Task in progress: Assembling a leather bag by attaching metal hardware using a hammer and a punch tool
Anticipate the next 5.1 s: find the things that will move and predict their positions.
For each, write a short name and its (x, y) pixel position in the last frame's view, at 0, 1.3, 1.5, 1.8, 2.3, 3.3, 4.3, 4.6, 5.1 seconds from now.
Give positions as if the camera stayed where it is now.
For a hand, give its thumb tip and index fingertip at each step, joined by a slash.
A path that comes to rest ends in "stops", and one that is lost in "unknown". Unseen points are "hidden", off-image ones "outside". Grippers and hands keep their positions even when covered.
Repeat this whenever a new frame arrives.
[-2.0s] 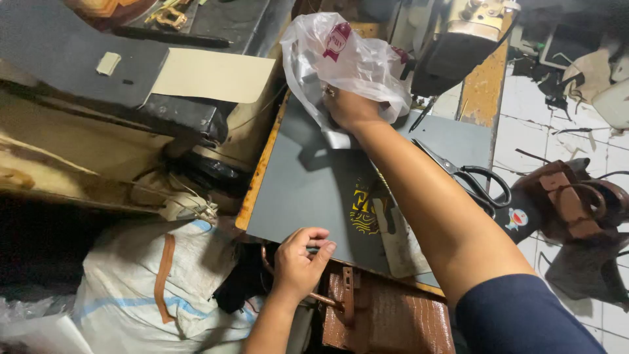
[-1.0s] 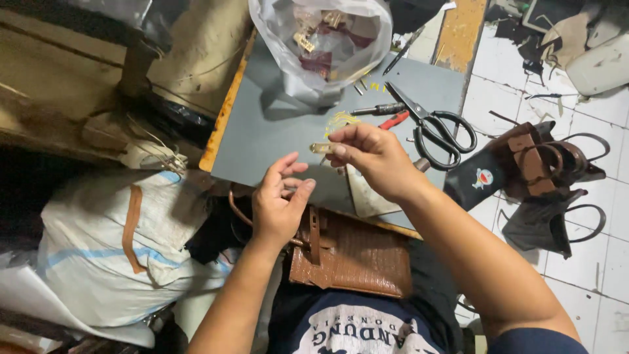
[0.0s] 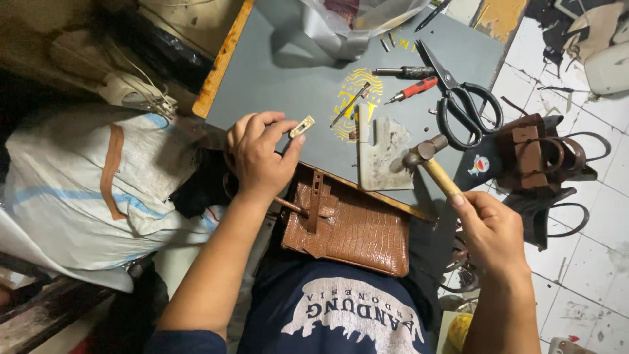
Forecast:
small gold metal clasp plate: (302, 126) (297, 124) (297, 124) (296, 122) (291, 125) (297, 122) (282, 89) (295, 92) (301, 95)
wooden-handled hammer: (439, 177) (333, 126) (333, 127) (333, 125) (322, 132) (341, 134) (430, 168) stops
red-handled screwdriver: (414, 90) (414, 90) (414, 90) (414, 90) (414, 90) (414, 90) (408, 91) (409, 80) (334, 100)
left hand: (301, 136)/(297, 127) (298, 133)/(293, 124) (299, 132)/(294, 122) (294, 134)/(286, 116) (292, 136)/(287, 123) (296, 132)/(291, 119) (282, 91)/(274, 64) (295, 95)/(292, 75) (300, 101)/(300, 83)
right hand: (458, 199)/(452, 207) (351, 152)/(351, 132) (351, 152)/(351, 133) (351, 154)/(353, 134) (342, 157)/(341, 138) (352, 164)/(357, 138) (425, 84)/(423, 80) (418, 94)/(420, 81) (348, 108)/(346, 92)

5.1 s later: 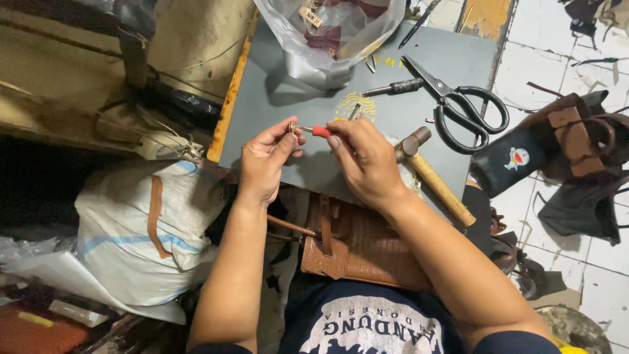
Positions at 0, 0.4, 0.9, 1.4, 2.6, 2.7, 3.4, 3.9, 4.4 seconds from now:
small gold metal clasp plate: (294, 131) (293, 133) (295, 134) (298, 136) (304, 137) (304, 138) (306, 138) stops
red-handled screwdriver: (320, 132) (322, 132) (323, 133) (321, 137) (324, 138) (324, 138) (331, 139) (336, 143) (325, 140)
left hand: (294, 137)/(293, 120) (292, 137)/(291, 121) (295, 139)/(291, 124) (299, 140)/(296, 127) (304, 142)/(302, 130) (305, 143)/(302, 131) (307, 142)/(305, 131) (310, 142)/(306, 128) (313, 143)/(309, 127)
right hand: (331, 139)/(327, 125) (331, 137)/(327, 126) (326, 140)/(326, 129) (324, 146)/(327, 141) (323, 146)/(328, 144) (324, 147)/(330, 144) (327, 146)/(330, 134) (324, 148)/(327, 133) (327, 144)/(325, 140)

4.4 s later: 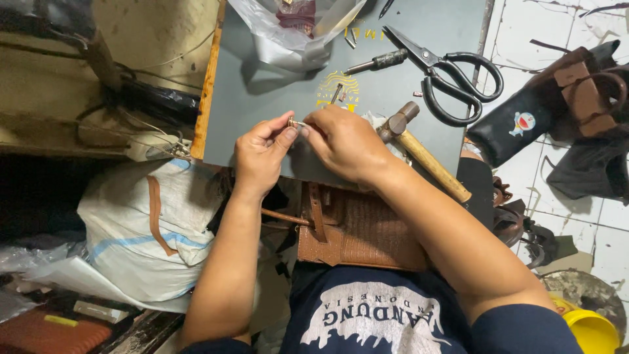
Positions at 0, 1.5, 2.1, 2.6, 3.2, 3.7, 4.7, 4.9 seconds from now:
small gold metal clasp plate: (292, 123) (294, 119) (296, 120) (295, 119) (289, 115) (283, 116) (277, 125) (277, 125)
red-handled screwdriver: (306, 126) (309, 122) (310, 124) (307, 121) hidden hidden (329, 122) (308, 127)
left hand: (295, 130)/(290, 113) (296, 127)/(291, 111) (296, 128)/(293, 112) (295, 127)/(291, 112) (289, 123)/(288, 109) (289, 127)/(280, 107) (285, 133)/(282, 116) (283, 133)/(282, 117)
right hand: (308, 130)/(307, 126) (313, 128)/(312, 122) (311, 129)/(311, 122) (310, 128)/(311, 123) (316, 102)/(318, 105) (327, 119)/(323, 109) (327, 133)/(319, 116) (316, 130)/(308, 123)

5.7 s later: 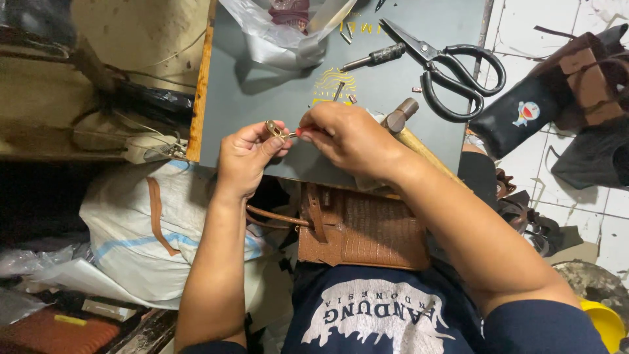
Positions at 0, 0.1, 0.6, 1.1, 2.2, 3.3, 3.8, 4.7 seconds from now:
small gold metal clasp plate: (275, 132) (276, 133) (277, 137) (273, 138) (263, 148) (261, 157) (265, 158) (265, 160)
red-handled screwdriver: (300, 133) (300, 134) (299, 141) (300, 141) (301, 157) (274, 162) (290, 162) (288, 168)
left hand: (281, 138)/(281, 124) (281, 139)/(280, 125) (282, 145)/(282, 130) (279, 144)/(277, 132) (240, 126)/(265, 142) (256, 132)/(264, 145) (259, 135)/(269, 148) (257, 135)/(265, 151)
right hand: (304, 135)/(301, 129) (308, 133)/(304, 131) (308, 137)/(307, 137) (305, 142)/(302, 143) (282, 163)/(279, 161) (279, 162)/(277, 167) (280, 168)/(279, 170) (274, 166)/(285, 167)

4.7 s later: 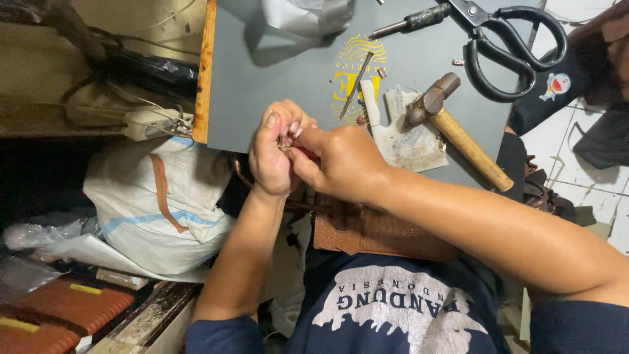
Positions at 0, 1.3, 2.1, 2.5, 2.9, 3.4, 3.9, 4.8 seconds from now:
small gold metal clasp plate: (282, 145) (265, 132) (294, 123) stops
wooden-handled hammer: (463, 141) (463, 141) (463, 141) (446, 132) (346, 118) (333, 121) (329, 122) (334, 124)
red-handled screwdriver: (307, 153) (346, 106) (399, 37) stops
left hand: (273, 116)/(281, 134) (258, 114)/(264, 101) (300, 133)/(285, 118) (301, 129)/(295, 120) stops
right hand: (291, 152)/(303, 153) (358, 116)/(343, 85) (466, 140)/(502, 120) (452, 155)/(463, 154) (366, 145)/(358, 120) (357, 141)/(339, 121) (353, 143)/(338, 123) (359, 145)/(344, 124)

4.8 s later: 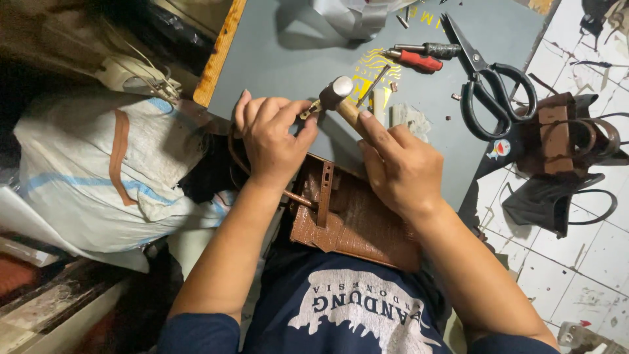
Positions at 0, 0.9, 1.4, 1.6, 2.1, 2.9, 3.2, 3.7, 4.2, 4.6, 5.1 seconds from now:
small gold metal clasp plate: (311, 110) (307, 113) (310, 112) (308, 113) (310, 112) (314, 108) (314, 108) (304, 94) (297, 80) (301, 86) (306, 88)
wooden-handled hammer: (353, 116) (345, 116) (353, 117) (349, 118) (350, 113) (461, 137) (457, 143) (479, 159) stops
red-handled screwdriver: (416, 60) (416, 60) (416, 60) (416, 60) (416, 60) (416, 60) (416, 60) (413, 59) (408, 55) (346, 97) (336, 95)
left hand: (314, 116)/(307, 108) (312, 118)/(307, 109) (311, 118)/(308, 108) (310, 118)/(308, 109) (311, 118)/(306, 109) (316, 116)/(312, 106) (315, 111)/(313, 103) (302, 105)/(308, 82) (287, 74)/(313, 69) (286, 71)/(320, 80) (289, 74)/(321, 83)
right hand: (367, 143)/(363, 118) (361, 141)/(355, 116) (366, 141)/(360, 116) (363, 142)/(357, 117) (361, 138)/(357, 112) (446, 156)/(454, 137) (437, 155)/(450, 140) (430, 73)/(439, 70) (414, 54)/(429, 59) (358, 110)/(351, 94) (347, 104)/(339, 89)

